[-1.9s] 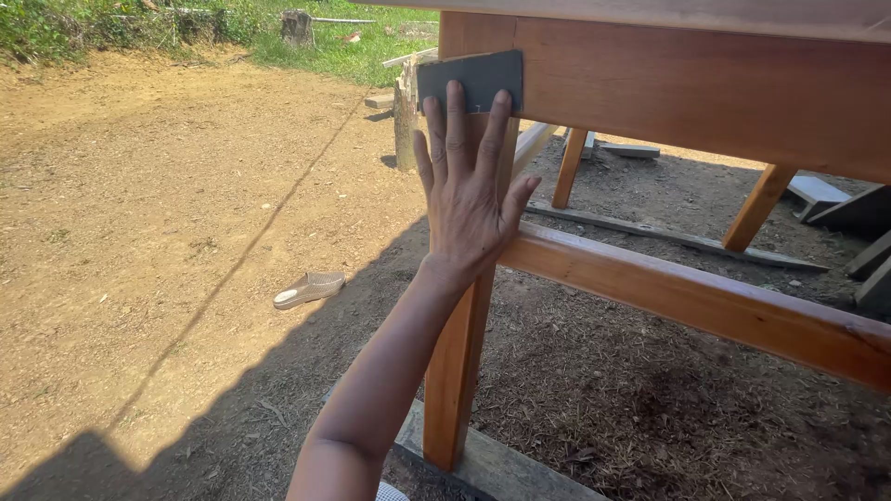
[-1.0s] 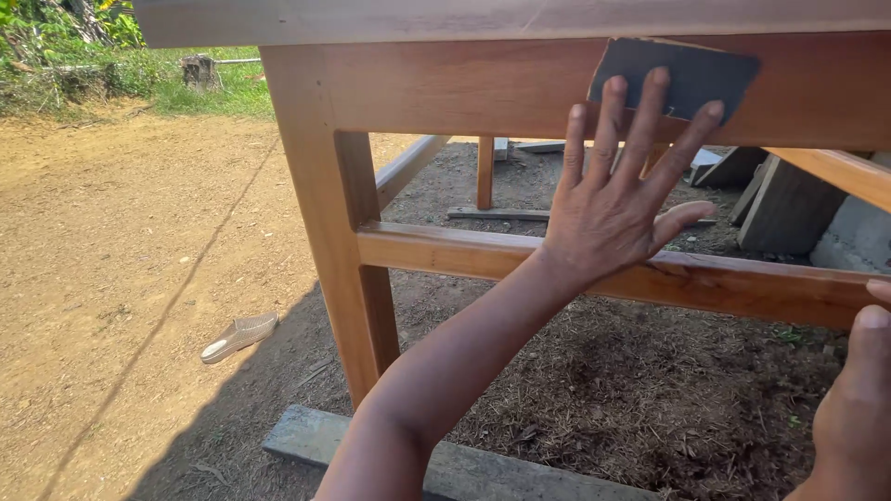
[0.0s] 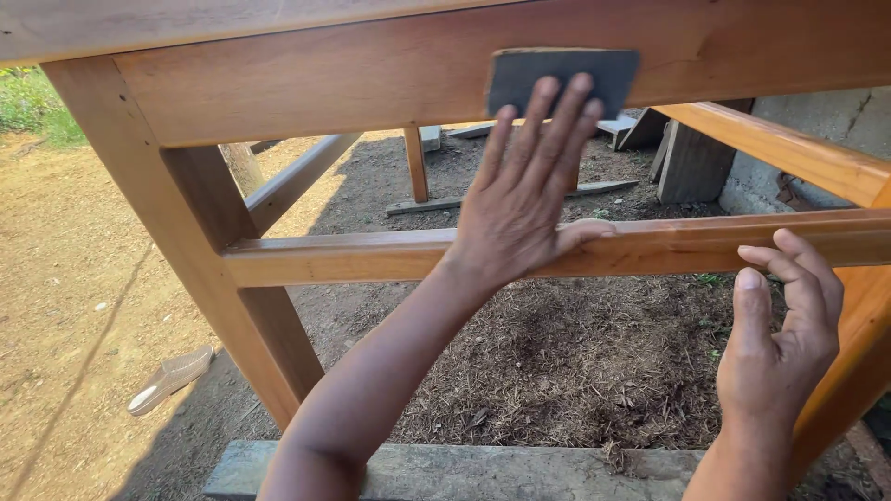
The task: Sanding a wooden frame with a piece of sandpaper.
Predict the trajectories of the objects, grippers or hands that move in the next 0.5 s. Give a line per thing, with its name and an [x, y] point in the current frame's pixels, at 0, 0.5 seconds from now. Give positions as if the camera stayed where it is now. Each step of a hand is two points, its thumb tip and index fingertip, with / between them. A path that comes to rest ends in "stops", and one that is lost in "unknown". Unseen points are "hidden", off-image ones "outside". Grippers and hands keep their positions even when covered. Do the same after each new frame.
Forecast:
dark gray sandpaper piece: [561, 82] [547, 54]
left hand: [624, 234]/[590, 106] [612, 207]/[569, 80]

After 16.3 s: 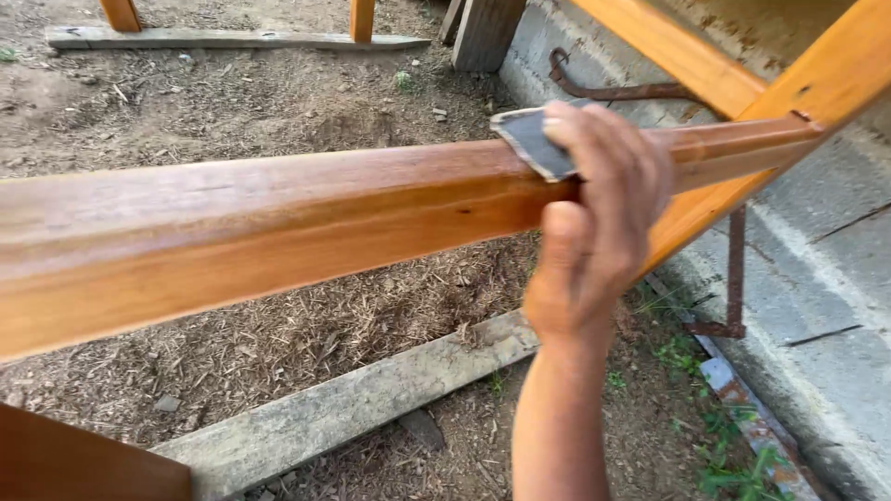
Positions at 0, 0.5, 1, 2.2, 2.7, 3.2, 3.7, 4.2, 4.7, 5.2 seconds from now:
dark gray sandpaper piece: [550, 136] [641, 124] [508, 152] [668, 123] hidden hidden hidden hidden hidden hidden
right hand: [575, 215]/[552, 126] [652, 217]/[630, 113] [489, 232]/[494, 152] [742, 159]/[745, 148] [738, 154]/[738, 147] [699, 123]/[755, 108] [687, 128]/[778, 98] [704, 119]/[762, 99] [708, 222]/[686, 215] [504, 301]/[492, 295]

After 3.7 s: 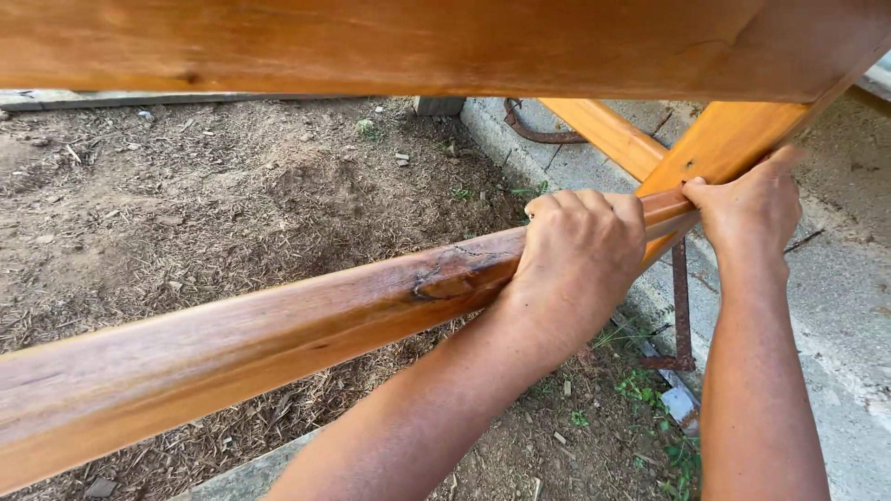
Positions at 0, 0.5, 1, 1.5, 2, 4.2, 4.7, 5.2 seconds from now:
left hand: [609, 238]/[595, 214] [609, 239]/[599, 211] [607, 238]/[608, 208] [655, 231]/[675, 207] [685, 196]/[691, 177] unknown
right hand: [688, 188]/[790, 157] [705, 181]/[771, 160] [713, 300]/[688, 289] [477, 391]/[464, 383] [422, 430]/[398, 420] [728, 208]/[800, 202] unknown

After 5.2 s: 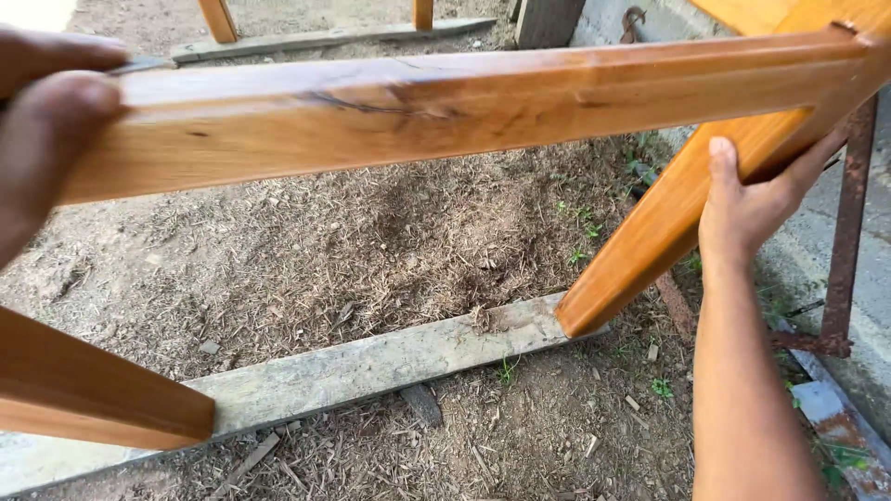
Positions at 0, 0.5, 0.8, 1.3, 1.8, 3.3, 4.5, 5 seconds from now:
dark gray sandpaper piece: hidden [251, 72] outside outside outside outside outside outside
right hand: [727, 166]/[840, 132] [443, 103]/[460, 40] [312, 70]/[360, 95] [297, 47]/[351, 97] [281, 39]/[342, 93] [296, 26]/[352, 70] unknown

